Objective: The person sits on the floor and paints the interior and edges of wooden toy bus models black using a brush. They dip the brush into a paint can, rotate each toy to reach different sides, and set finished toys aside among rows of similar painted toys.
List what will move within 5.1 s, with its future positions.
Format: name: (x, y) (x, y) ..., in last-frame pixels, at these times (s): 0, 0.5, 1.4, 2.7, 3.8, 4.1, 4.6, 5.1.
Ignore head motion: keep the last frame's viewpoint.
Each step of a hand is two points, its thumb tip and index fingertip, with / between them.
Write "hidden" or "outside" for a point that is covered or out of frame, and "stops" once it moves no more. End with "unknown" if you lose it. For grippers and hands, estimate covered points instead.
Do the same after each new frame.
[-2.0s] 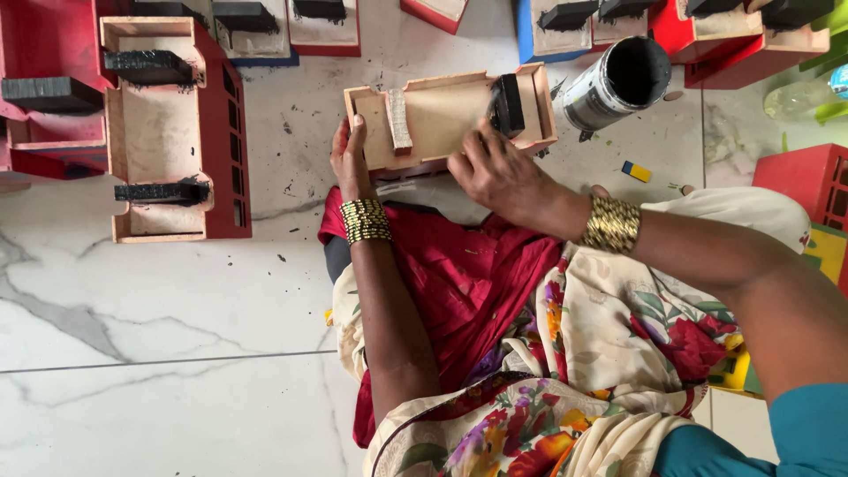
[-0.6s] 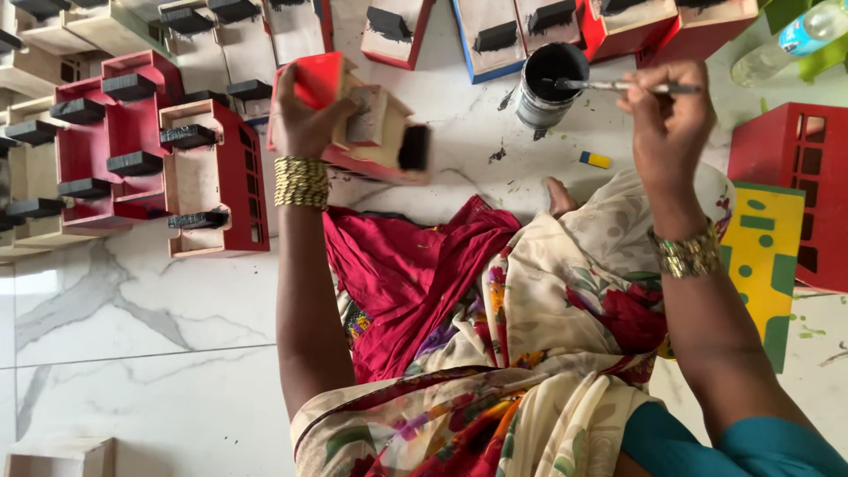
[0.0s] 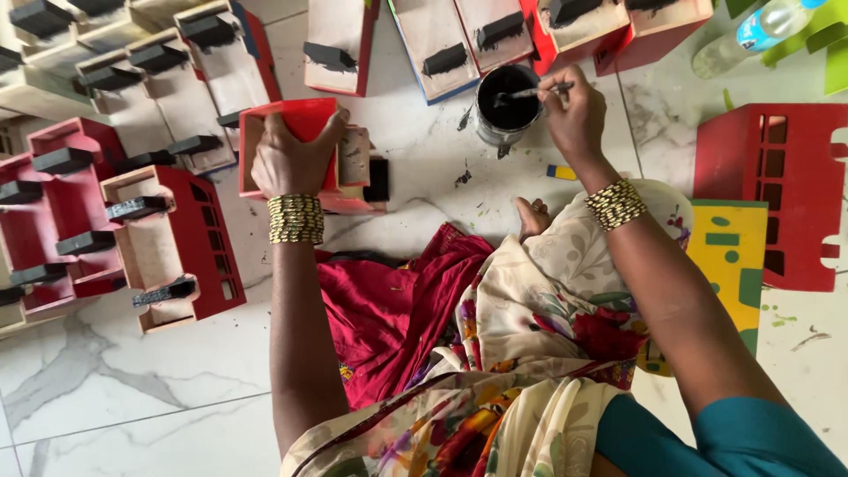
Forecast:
red wooden toy bus: (318, 154) (315, 161) (339, 144) stops
thin paintbrush: (533, 91) (510, 99) (551, 92) (428, 128) (414, 168) (428, 171) (430, 130) (447, 152)
left hand: (348, 120)/(290, 123) (353, 147)/(286, 137) (350, 101)/(322, 107) (348, 98)/(331, 112) (341, 99)/(323, 108) stops
right hand: (542, 89)/(551, 86) (514, 99)/(514, 101) (576, 91)/(585, 84) (431, 132)/(441, 130) (417, 172)/(419, 173) (432, 174)/(436, 176) (435, 133)/(444, 133) (447, 152)/(455, 150)

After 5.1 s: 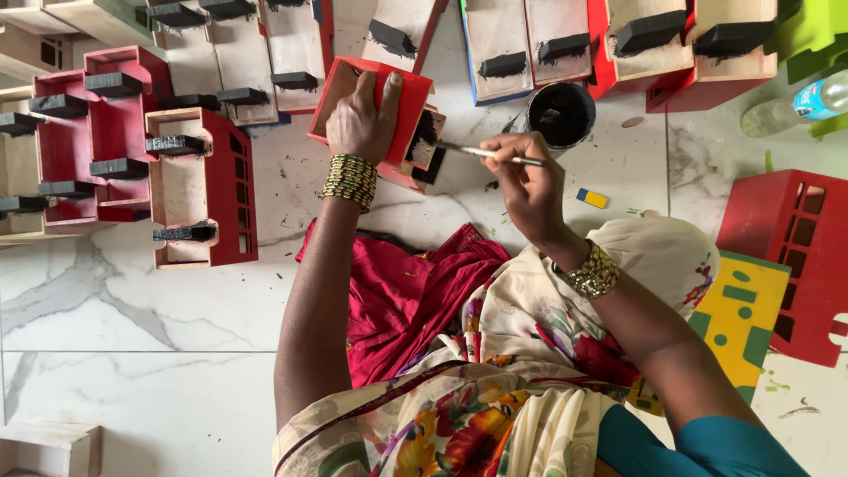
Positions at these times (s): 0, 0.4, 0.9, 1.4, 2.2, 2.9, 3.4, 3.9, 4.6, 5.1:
thin paintbrush: (492, 154) (492, 131) (517, 140) (497, 138) (475, 171) (471, 167) (458, 178) (455, 182) (479, 177) (470, 175)
left hand: (396, 78)/(379, 90) (393, 78)/(375, 90) (429, 110)/(420, 102) (417, 95)/(408, 63) (426, 91)/(428, 64) (423, 94)/(427, 66) stops
right hand: (491, 154)/(500, 153) (495, 137)/(504, 138) (526, 147)/(538, 145) (501, 143)/(513, 141) (481, 173)/(486, 176) (480, 168)/(485, 170) (464, 175)/(469, 180) (455, 187)/(458, 189) (480, 179)/(484, 182) (478, 179)/(481, 181)

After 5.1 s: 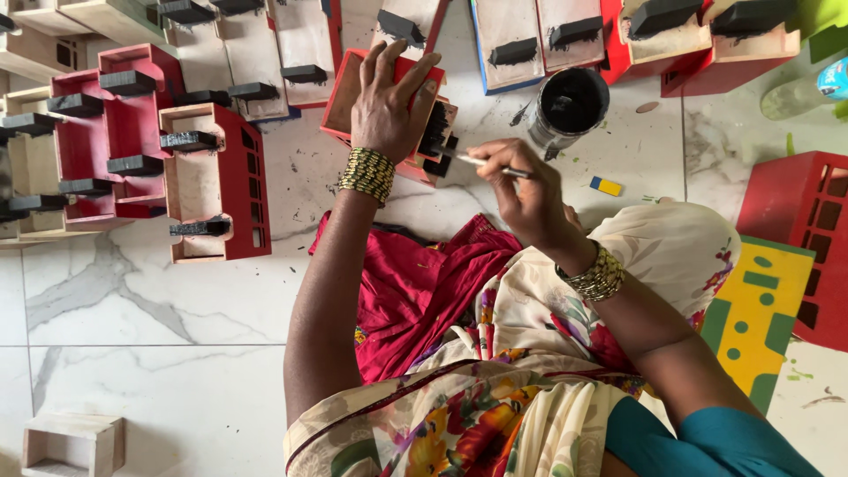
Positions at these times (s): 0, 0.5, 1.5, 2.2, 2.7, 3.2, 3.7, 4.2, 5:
thin paintbrush: (482, 163) (492, 148) (492, 135) (496, 126) (494, 114) (500, 109) (507, 115) (489, 161) (479, 106)
right hand: (490, 166)/(494, 169) (497, 146)/(500, 152) (504, 137)/(503, 138) (500, 126)/(505, 126) (501, 117)/(506, 118) (504, 106)/(511, 108) (505, 116)/(516, 117) (490, 168)/(495, 168) (483, 106)/(489, 110)

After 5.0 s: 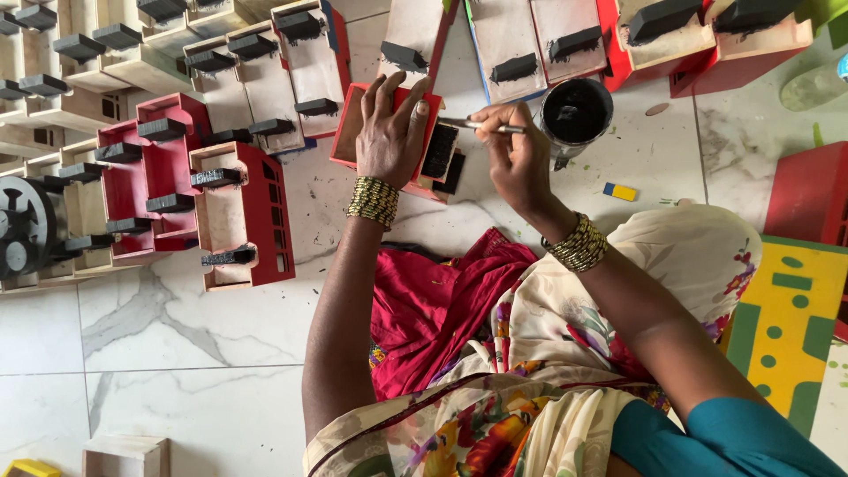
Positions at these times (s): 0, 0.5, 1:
thin paintbrush: (480, 126) (488, 128) (499, 140)
right hand: (484, 126)/(489, 129) (494, 129)/(499, 132) (503, 140)/(507, 141)

